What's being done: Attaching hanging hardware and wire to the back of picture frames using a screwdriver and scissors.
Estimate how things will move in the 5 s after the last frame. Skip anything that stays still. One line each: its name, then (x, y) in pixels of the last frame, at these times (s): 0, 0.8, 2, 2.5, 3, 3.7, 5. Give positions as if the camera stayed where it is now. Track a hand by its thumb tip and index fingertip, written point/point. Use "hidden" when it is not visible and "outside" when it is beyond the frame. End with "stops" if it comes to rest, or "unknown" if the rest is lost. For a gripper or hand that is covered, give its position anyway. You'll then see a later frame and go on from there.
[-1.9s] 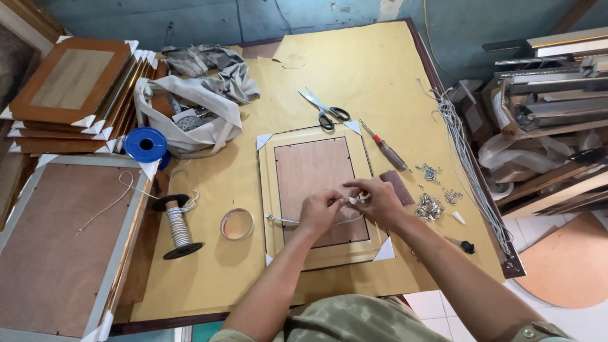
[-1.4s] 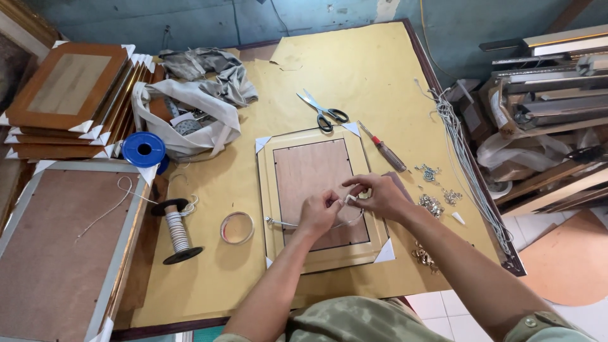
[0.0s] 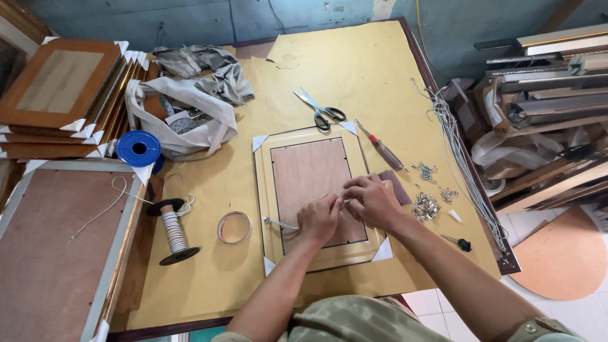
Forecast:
dark picture frame with cream back: (316, 194) (316, 194) (316, 197) (315, 196) (404, 188) (438, 72) (383, 58)
short white hanging cord: (290, 227) (288, 227) (314, 216) (314, 216) hidden hidden hidden
left hand: (341, 200)/(338, 208) (338, 201)/(339, 207) (278, 220)/(257, 205) (272, 185)/(265, 186) (391, 148)/(398, 156) (362, 113)/(354, 102) (174, 225)/(171, 215)
right hand: (353, 200)/(347, 200) (350, 192)/(350, 191) (358, 217)/(369, 193) (354, 201)/(369, 190) (465, 132)/(418, 147) (444, 103)/(448, 105) (245, 147)/(235, 150)

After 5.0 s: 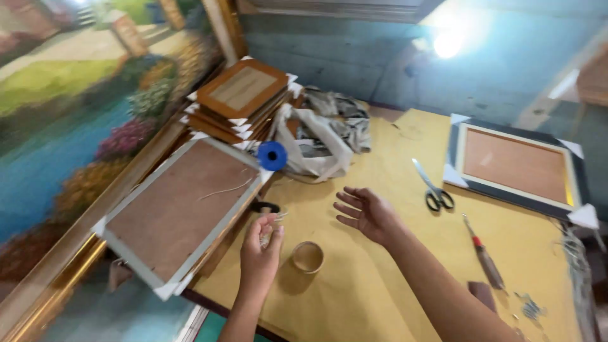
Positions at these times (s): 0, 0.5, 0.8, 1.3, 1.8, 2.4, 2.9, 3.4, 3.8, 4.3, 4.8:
grey picture frame with brown backing: (182, 213) (170, 207) (161, 207) (66, 213) (324, 212) (390, 276) (383, 278) stops
loose length of white string: (233, 188) (233, 188) (233, 188) (233, 188) (233, 188) (233, 188) (433, 241) (416, 253) (351, 233) (287, 214) (287, 214)
roll of masking tape: (307, 257) (307, 257) (307, 257) (307, 257) (292, 247) (276, 235) (273, 241) stops
left hand: (278, 229)/(277, 219) (146, 260)/(138, 263) (136, 262)/(121, 262) (49, 275)/(34, 258) (238, 230)/(265, 229) (305, 247)/(306, 228) (331, 275)/(325, 254) (325, 246)/(321, 227) (307, 171)/(310, 168) (379, 263)/(380, 239) outside
right hand: (356, 192)/(345, 191) (230, 215)/(230, 218) (215, 216)/(226, 217) (160, 212)/(156, 221) (378, 216)/(380, 214) (436, 288)/(433, 291) (458, 257)/(463, 248) (427, 180)/(419, 196) (340, 168)/(340, 156) (540, 331)/(543, 325) outside

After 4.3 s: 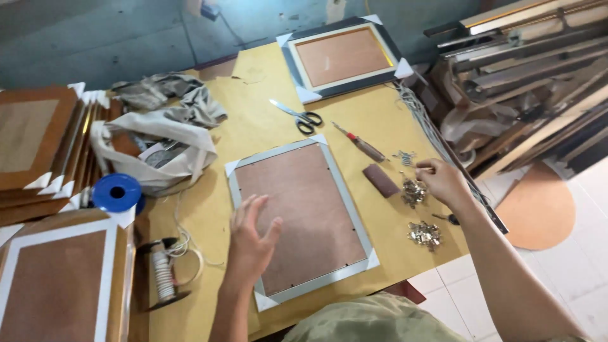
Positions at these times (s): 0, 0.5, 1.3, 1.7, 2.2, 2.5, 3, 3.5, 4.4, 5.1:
screwdriver with red collar: (361, 143) (361, 143) (361, 143) (361, 143) (361, 143) (361, 143) (361, 143) (357, 141) (392, 209) (393, 212)
small metal ring hanger: hidden hidden (429, 216) (399, 193) (388, 197) (363, 204) (338, 208) (336, 202) (347, 197) (349, 200)
small screw: hidden hidden hidden hidden (399, 193) (368, 204) (340, 207) (344, 203) (350, 198) (352, 201)
left hand: (279, 217)/(268, 196) (412, 220)/(415, 215) (430, 221)/(428, 218) (401, 199)/(398, 194) (390, 202)/(384, 198) (367, 209)/(363, 203) (338, 215)/(337, 209) (334, 206)/(333, 203) (347, 201)/(347, 200) (347, 204)/(347, 201)
right hand: (414, 173)/(415, 167) (447, 197)/(444, 189) (454, 187)/(450, 183) (425, 165)/(424, 166) (398, 194)/(395, 190) (370, 205)/(366, 199) (344, 209)/(343, 205) (365, 151)/(366, 135) (398, 218)/(393, 207) (392, 221)/(388, 207)

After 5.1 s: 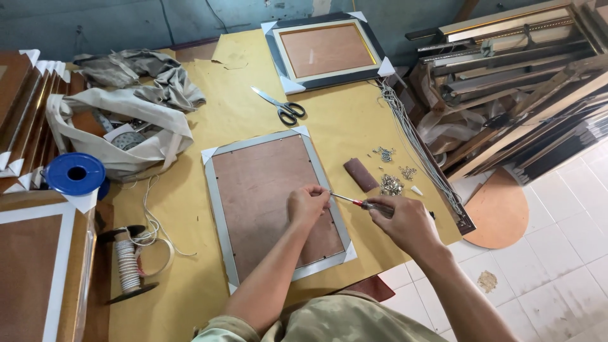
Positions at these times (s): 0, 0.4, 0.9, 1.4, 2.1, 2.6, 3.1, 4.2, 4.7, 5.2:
screwdriver with red collar: (371, 206) (361, 200) (351, 189) (345, 189) (341, 195) (345, 193) stops
left hand: (327, 196)/(327, 194) (326, 199)/(328, 197) (326, 200)/(329, 200) (325, 200)/(329, 198) (328, 205)/(329, 202) (334, 212)/(323, 196) (332, 210)/(326, 204) stops
right hand: (372, 213)/(368, 200) (366, 211)/(363, 199) (357, 194)/(343, 189) (348, 189)/(342, 190) (345, 190)/(354, 198) (351, 191)/(350, 195) (350, 187)/(345, 191) (345, 180)/(351, 171) (346, 194)/(340, 172) (362, 191)/(353, 189)

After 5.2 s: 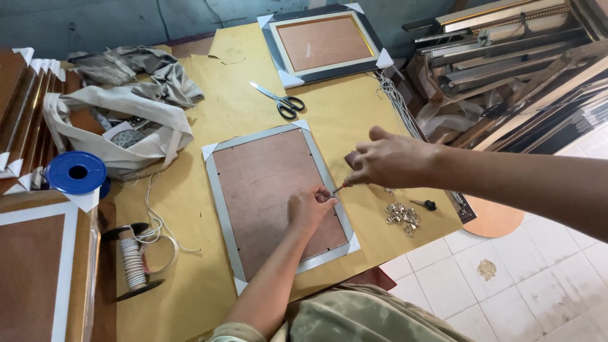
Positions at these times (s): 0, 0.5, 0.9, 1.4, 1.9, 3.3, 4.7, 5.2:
screwdriver with red collar: (349, 182) (350, 183) (358, 177) (367, 179) (363, 179) (359, 179) (355, 183) (356, 183)
right hand: (366, 182)/(357, 180) (372, 180)/(360, 183) (371, 185)/(354, 159) (383, 187)/(358, 164) (386, 176)/(357, 171) (384, 183)/(358, 173) (380, 177)/(358, 186) (377, 178)/(359, 187)

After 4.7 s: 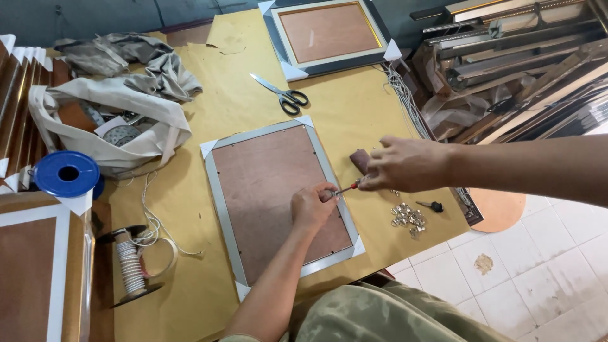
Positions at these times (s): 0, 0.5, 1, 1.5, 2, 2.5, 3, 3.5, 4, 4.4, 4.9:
screwdriver with red collar: (359, 184) (359, 185) (358, 183) (358, 186) (366, 183) (380, 195) (469, 210) (446, 171) (402, 155) (391, 165) (345, 187)
small metal ring hanger: hidden hidden hidden hidden hidden hidden hidden (403, 194) (369, 196) (352, 195) (322, 203)
small screw: hidden hidden hidden hidden hidden hidden hidden hidden hidden (365, 184) (323, 202)
left hand: (336, 200)/(335, 192) (336, 200)/(338, 191) (337, 202)/(335, 192) (339, 201)/(336, 193) (340, 202)/(330, 191) (341, 201)/(334, 194) (402, 212)/(398, 205) (406, 199)/(404, 196) (367, 199)/(369, 199) (353, 200)/(349, 196) (319, 209)/(320, 202)
right hand: (385, 179)/(362, 187) (382, 180)/(363, 188) (381, 177)/(361, 188) (386, 185)/(356, 185) (372, 189)/(352, 160) (389, 188)/(378, 199) (449, 216)/(453, 210) (439, 177)/(444, 180) (403, 156)/(405, 164) (371, 183)/(362, 179) (325, 205)/(324, 198)

